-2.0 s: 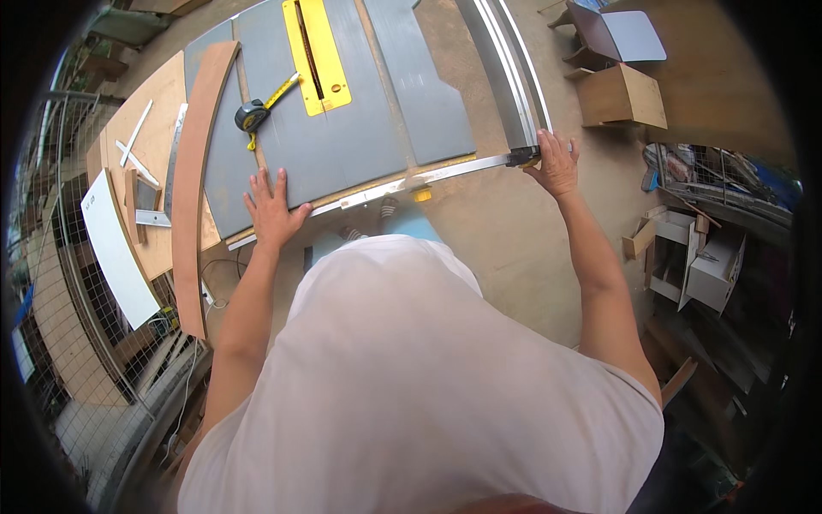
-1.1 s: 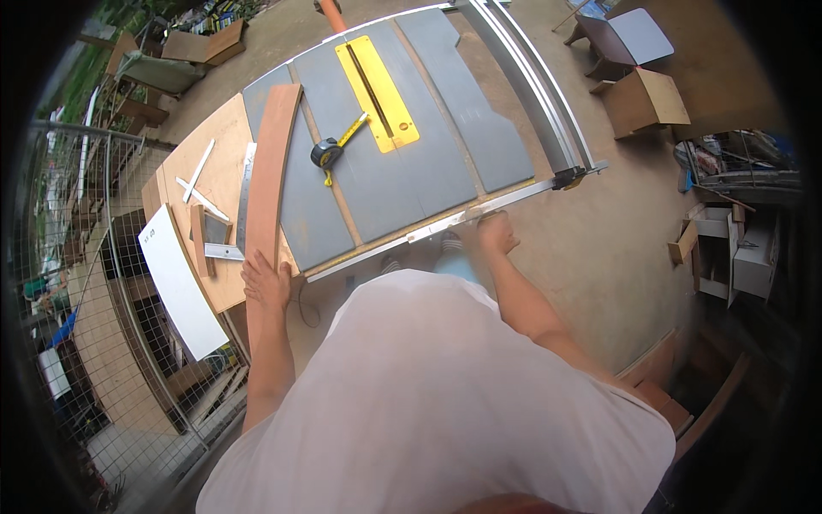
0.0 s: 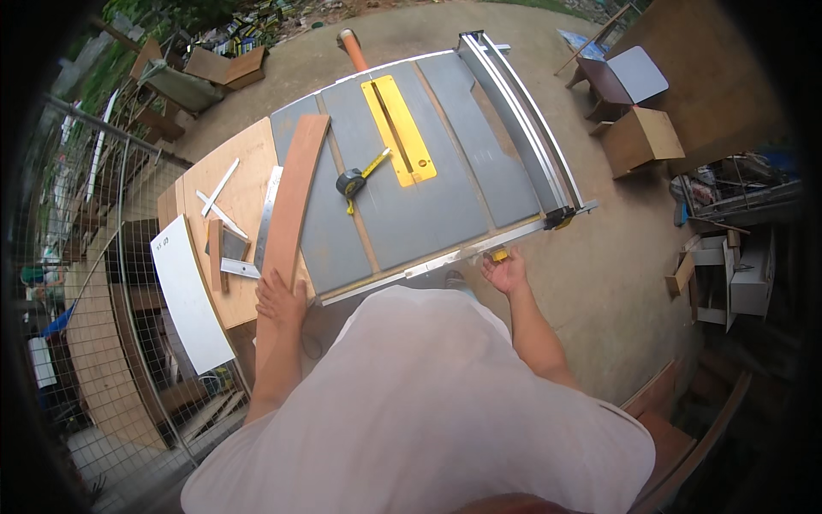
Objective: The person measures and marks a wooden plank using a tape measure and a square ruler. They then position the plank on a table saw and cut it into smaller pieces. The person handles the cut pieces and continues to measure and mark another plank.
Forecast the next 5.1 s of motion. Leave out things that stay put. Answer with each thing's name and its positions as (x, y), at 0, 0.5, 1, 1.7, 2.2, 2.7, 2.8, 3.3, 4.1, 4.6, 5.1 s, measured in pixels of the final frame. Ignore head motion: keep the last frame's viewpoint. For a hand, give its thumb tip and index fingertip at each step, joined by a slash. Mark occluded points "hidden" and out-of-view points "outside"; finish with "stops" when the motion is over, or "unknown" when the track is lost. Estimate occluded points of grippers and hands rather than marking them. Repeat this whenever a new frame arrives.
black and yellow tape measure: (351, 182) (351, 182) (356, 181) (382, 170) (394, 153) (395, 154) (399, 154) (400, 153) (406, 152) stops
aluminium table saw rip fence: (524, 122) (513, 125) (506, 129) (505, 128) (494, 131) (493, 131) (494, 130) (492, 131) (489, 141) (491, 154) (493, 152)
left hand: (301, 284)/(271, 271) (298, 275)/(267, 264) (369, 192)/(337, 165) (382, 181)/(376, 162) (398, 163)/(390, 147) (400, 166)/(387, 151) (405, 166)/(392, 151) (409, 164)/(392, 149) (406, 165)/(396, 141) stops
right hand: (502, 246)/(495, 251) (506, 244)/(493, 250) (490, 253)/(491, 255) (491, 254)/(486, 258) (492, 258)/(486, 259) (495, 259)/(489, 263) (495, 260)/(487, 265) (502, 263)/(496, 266) (502, 266)/(507, 261) (504, 275)/(503, 274) (515, 261)/(506, 268)

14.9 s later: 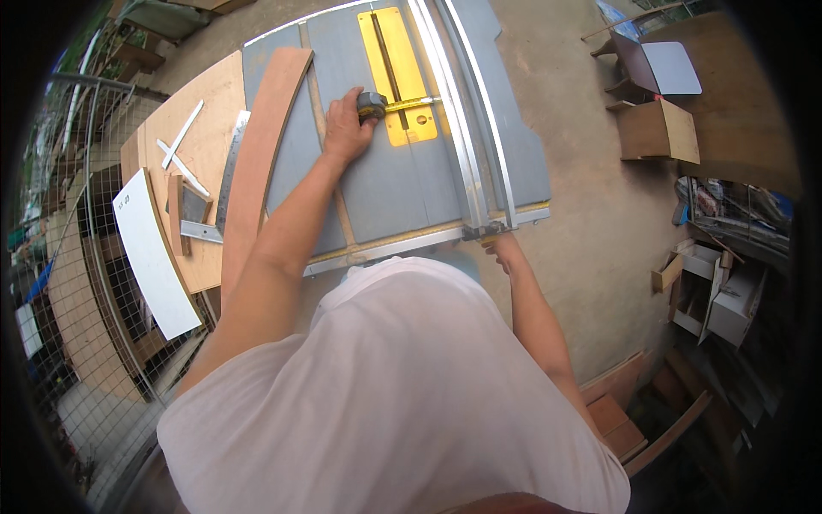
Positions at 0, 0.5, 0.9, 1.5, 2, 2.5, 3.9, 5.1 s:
black and yellow tape measure: (371, 107) (377, 104) (375, 102) (367, 104) (209, 179) (218, 182) stops
long reddish plywood plank: (252, 170) (252, 170) (252, 170) (252, 170) (252, 170) (252, 170) (252, 170) (300, 383)
left hand: (372, 120)/(360, 89) (375, 116)/(368, 88) (375, 115)/(368, 85) (367, 117)/(356, 90) (223, 178)/(200, 180) (227, 198)/(186, 196) (365, 352)/(333, 344) (361, 433)/(336, 405)
right hand: (484, 237)/(482, 233) (487, 266)/(501, 255) (482, 305)/(494, 297) (488, 293)/(496, 289) (497, 300)/(504, 296) (536, 244)/(536, 244) (502, 165)/(506, 156) (435, 286)/(432, 264)

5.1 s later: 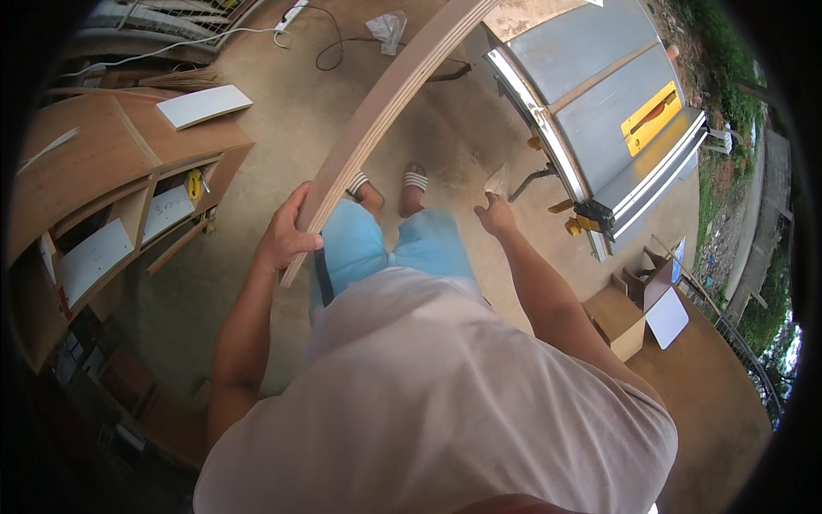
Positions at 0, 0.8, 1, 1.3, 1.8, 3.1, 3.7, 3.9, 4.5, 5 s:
long reddish plywood plank: (379, 109) (325, 158) (345, 149) (344, 131) (343, 141) (605, 128) (509, 209) (504, 209) (515, 213) (533, 204)
left hand: (317, 239)/(311, 182) (298, 293)/(273, 245) (307, 295)/(283, 248) (308, 295)/(284, 244) (307, 295)/(282, 241) (497, 211)/(518, 179) (534, 171)/(531, 169) (525, 176)/(522, 172) (539, 175)/(552, 168) (546, 168)/(549, 164)
right hand: (477, 208)/(489, 194) (490, 109)/(511, 84) (494, 108)/(517, 87) (486, 101)/(513, 85) (497, 106)/(512, 83) (458, 267)/(457, 268) (381, 312)/(383, 307) (384, 309)/(385, 306) (391, 308)/(394, 301) (401, 301)/(404, 298)

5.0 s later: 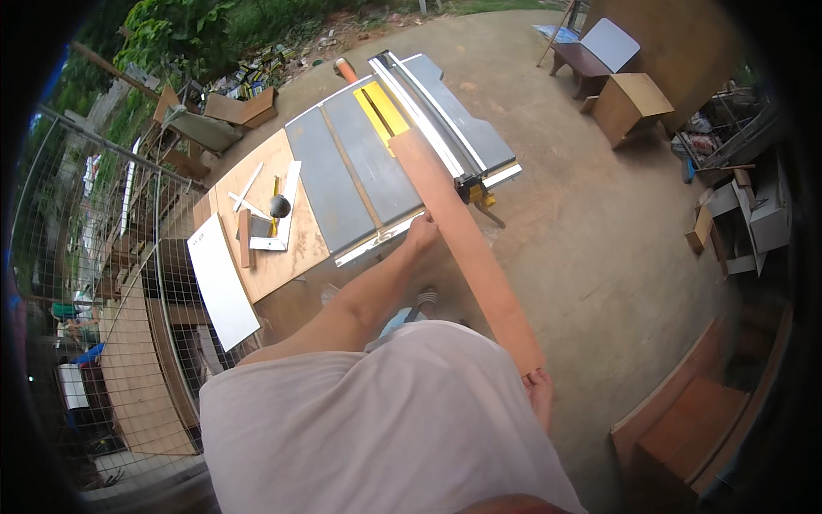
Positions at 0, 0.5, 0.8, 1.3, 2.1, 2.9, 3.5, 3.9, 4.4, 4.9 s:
long reddish plywood plank: (466, 242) (460, 230) (460, 230) (460, 230) (457, 223) (450, 214) (450, 214) (447, 218) (443, 207) (438, 194)
left hand: (438, 225)/(437, 220) (434, 221)/(426, 211) (433, 221)/(424, 208) (434, 221)/(416, 188) (435, 219)/(412, 183) (422, 198)/(403, 166) (436, 222)/(425, 198) (434, 221)/(420, 198) (430, 214)/(418, 194) (422, 199)/(412, 183)
right hand: (533, 369)/(533, 365) (529, 365)/(531, 364) (530, 363)/(533, 363) (530, 365)/(534, 363) (527, 358)/(533, 357) (518, 340)/(520, 338) (514, 331)/(518, 329) (507, 326)/(507, 327) (506, 321)/(506, 321) (501, 307)/(501, 306)

